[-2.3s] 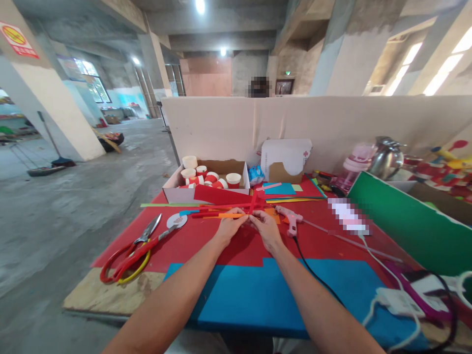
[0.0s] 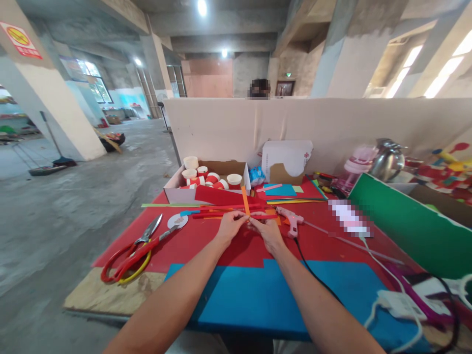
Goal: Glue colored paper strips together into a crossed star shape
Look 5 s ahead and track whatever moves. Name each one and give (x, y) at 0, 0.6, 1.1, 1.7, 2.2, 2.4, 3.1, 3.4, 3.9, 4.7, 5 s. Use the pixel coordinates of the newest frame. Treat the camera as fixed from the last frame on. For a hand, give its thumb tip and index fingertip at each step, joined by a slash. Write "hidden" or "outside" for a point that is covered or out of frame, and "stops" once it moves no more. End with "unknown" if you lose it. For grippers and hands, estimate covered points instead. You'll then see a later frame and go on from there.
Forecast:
right hand: (249, 217)/(250, 216) (251, 215)/(250, 214) (271, 205)/(272, 208) (252, 216)/(253, 214) (250, 215)/(249, 215) (254, 212)/(253, 213) (250, 216)/(250, 215) stops

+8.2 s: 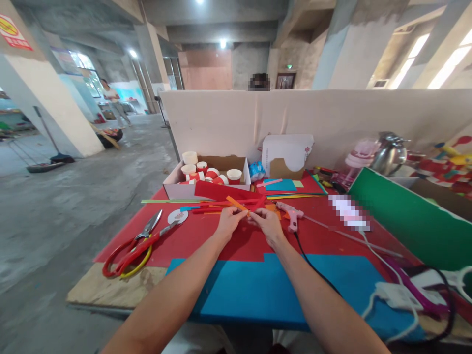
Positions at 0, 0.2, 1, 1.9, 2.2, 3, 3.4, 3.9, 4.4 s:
right hand: (249, 212)/(252, 214) (254, 208)/(256, 210) (251, 210)/(254, 213) (260, 202)/(258, 205) (250, 211)/(251, 213) (252, 211)/(252, 210) (250, 211)/(250, 210) (252, 208)/(253, 209) (248, 212)/(251, 213)

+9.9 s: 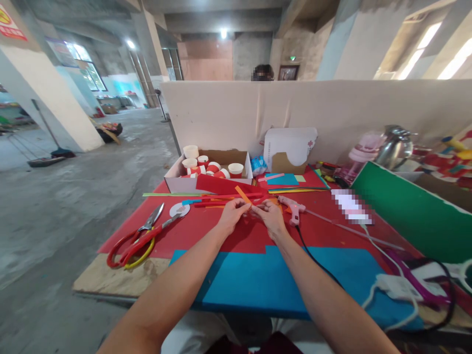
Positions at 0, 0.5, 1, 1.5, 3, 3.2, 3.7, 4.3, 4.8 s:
right hand: (251, 207)/(258, 206) (250, 207)/(252, 207) (253, 204)/(256, 205) (262, 197)/(261, 203) (255, 202)/(253, 202) stops

